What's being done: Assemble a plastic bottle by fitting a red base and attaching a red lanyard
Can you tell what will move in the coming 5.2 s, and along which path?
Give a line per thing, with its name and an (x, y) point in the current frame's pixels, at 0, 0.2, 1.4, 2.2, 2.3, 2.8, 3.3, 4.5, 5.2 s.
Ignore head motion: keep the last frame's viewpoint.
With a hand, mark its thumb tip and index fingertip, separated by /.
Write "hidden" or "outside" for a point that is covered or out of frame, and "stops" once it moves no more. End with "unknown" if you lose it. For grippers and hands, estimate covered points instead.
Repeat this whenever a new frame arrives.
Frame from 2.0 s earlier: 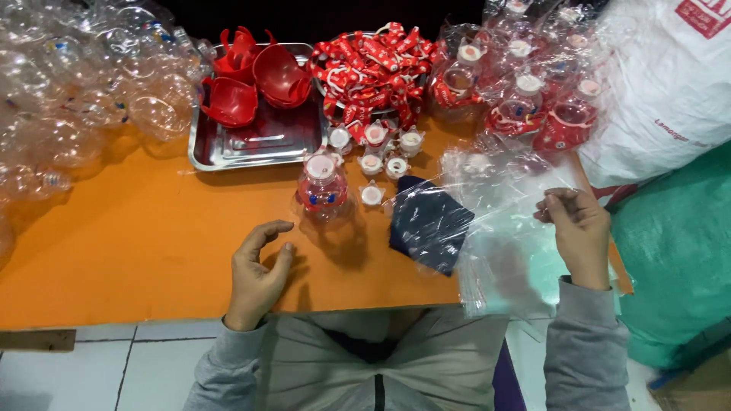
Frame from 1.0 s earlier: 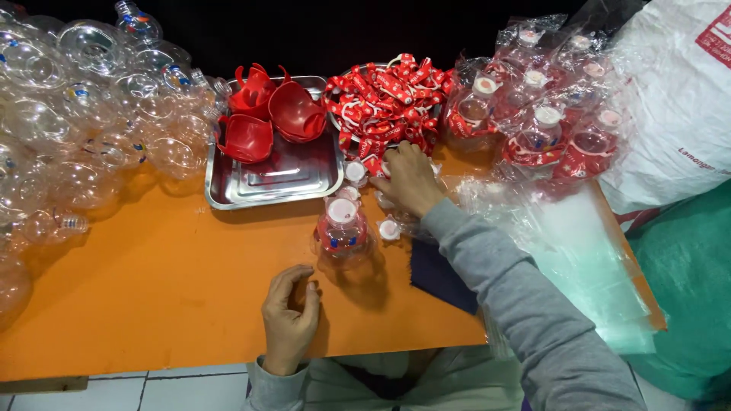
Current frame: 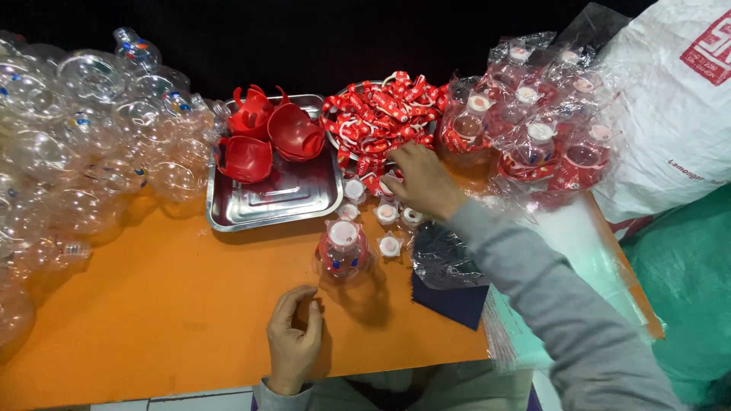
red lanyard with white ring: hidden (388, 153) (521, 165) (496, 335) (488, 338) (481, 279) (399, 288) (364, 336) (442, 342)
left hand: (313, 302)/(317, 292) (312, 303)/(314, 292) (467, 314)/(414, 210) (465, 288)/(519, 266) (456, 289)/(491, 253) (401, 335)/(413, 325) (271, 355)/(283, 318) (351, 331)/(344, 317) (437, 360)/(435, 329)
right hand: (381, 181)/(390, 160) (375, 161)/(383, 151) outside (507, 310)/(481, 311) (508, 310)/(489, 323) (613, 206)/(595, 240) (542, 220)/(529, 239) (398, 354)/(396, 325) (474, 327)/(462, 307)

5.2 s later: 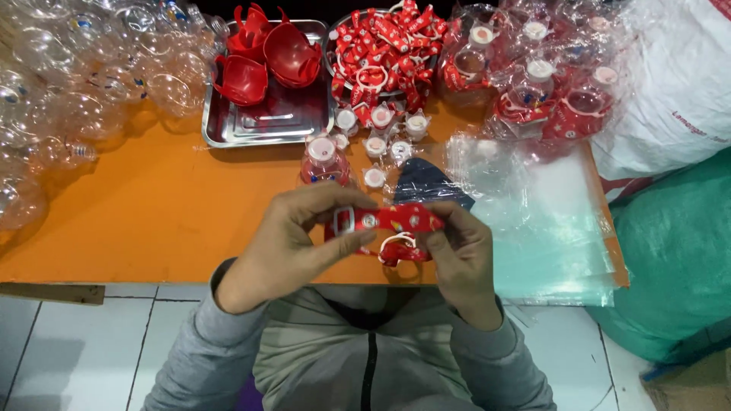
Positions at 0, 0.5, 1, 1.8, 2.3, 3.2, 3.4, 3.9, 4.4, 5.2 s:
red lanyard with white ring: (391, 231) (385, 227) (385, 253) (367, 251) (358, 274) (361, 255) (369, 255) (381, 247) (405, 264) (367, 246)
left hand: (375, 232)/(379, 210) (370, 199)/(374, 165) (417, 257)/(427, 234) (384, 267)/(395, 236) (385, 284)/(402, 229) (367, 255)/(374, 216) (357, 250)/(361, 210) (312, 219)/(329, 202) (307, 264)/(329, 244) (288, 245)/(301, 216)
right hand: (426, 228)/(420, 213) (480, 229)/(482, 220) (450, 248)/(430, 248) (422, 263)/(407, 228) (399, 260)/(392, 253) (404, 241)/(395, 251) (418, 228)/(406, 240) (482, 232)/(454, 223) (553, 278)/(527, 268) (451, 233)/(452, 223)

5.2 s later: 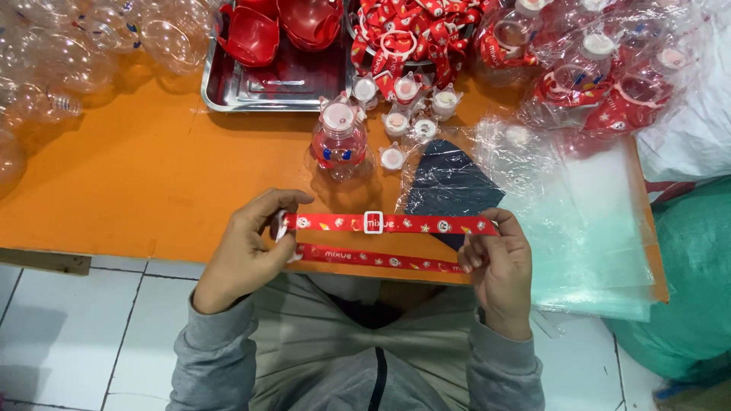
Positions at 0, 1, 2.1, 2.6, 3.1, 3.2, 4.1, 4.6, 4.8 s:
red lanyard with white ring: (383, 240) (346, 218) (332, 222) (327, 225) (325, 232) (326, 229) (368, 226) stops
clear bottle with red base and white cap: (339, 142) (339, 142) (339, 142) (339, 142) (339, 142) (339, 142) (354, 143) (359, 164) (359, 158)
left hand: (293, 232)/(309, 200) (276, 212)/(277, 191) (265, 205)/(269, 206) (282, 208)/(288, 208) (279, 198)/(291, 190) (285, 200)/(304, 199) (375, 160)/(347, 107) (353, 183)/(364, 118) (365, 179)/(369, 119)
right hand: (479, 231)/(481, 220) (421, 210)/(432, 199) (396, 208)/(405, 195) (309, 259)/(321, 230) (321, 257)/(317, 244) (336, 246)/(327, 233) (412, 239)/(397, 229) (421, 233)/(403, 225) (416, 231)/(399, 220)

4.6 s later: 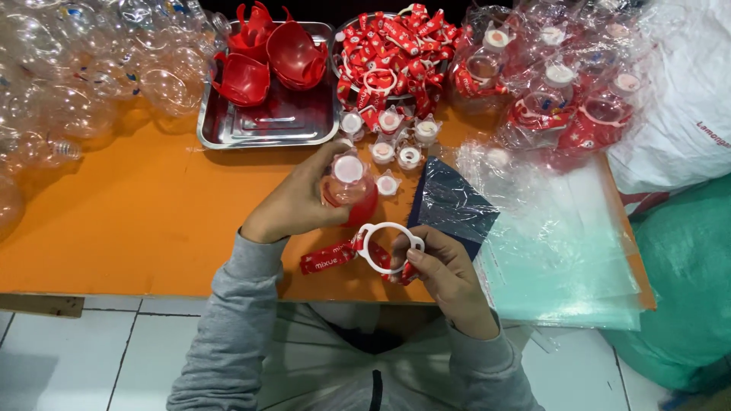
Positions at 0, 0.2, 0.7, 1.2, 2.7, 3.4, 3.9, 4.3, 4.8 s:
red lanyard with white ring: (363, 252) (360, 251) (358, 249) (364, 245) (350, 195) (346, 186) (343, 187) (343, 186) (345, 192)
left hand: (343, 208)/(350, 147) (355, 204)/(355, 148) (355, 205)/(351, 148) (370, 206)/(346, 157) (341, 154)/(338, 159) (324, 142)/(323, 154) (318, 139)/(318, 156) (320, 143)/(329, 154) (321, 149)/(330, 162)
right hand: (411, 252)/(393, 245) (406, 250)/(389, 241) (406, 245)/(389, 239) (413, 236)/(393, 234) (372, 161)/(375, 168) (367, 149)/(362, 164) (366, 143)/(359, 162) (367, 145)/(361, 167) (371, 153)/(364, 174)

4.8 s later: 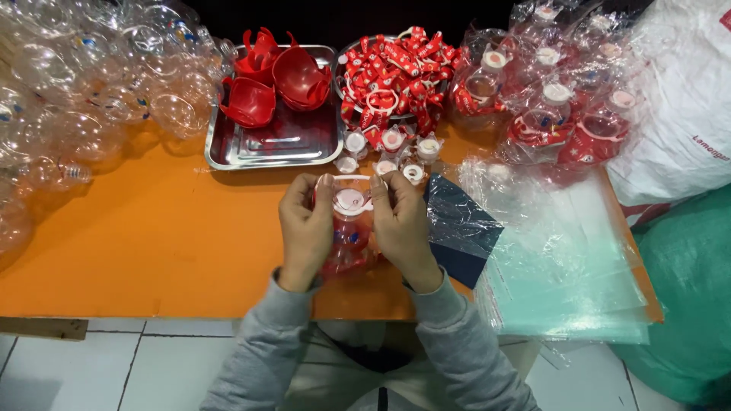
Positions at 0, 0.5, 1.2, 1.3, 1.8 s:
red lanyard with white ring: (352, 217) (353, 226) (348, 256) stops
clear bottle with red base and white cap: (351, 228) (355, 235) (350, 252) (350, 252) (355, 258)
left hand: (328, 176)/(337, 188) (328, 193)/(336, 203) (326, 230)/(331, 238) (322, 231)/(327, 242) (322, 232)/(322, 251)
right hand: (376, 179)/(369, 199) (375, 189)/(367, 209) (377, 227)/(374, 237) (376, 228)/(377, 244) (380, 234)/(382, 252)

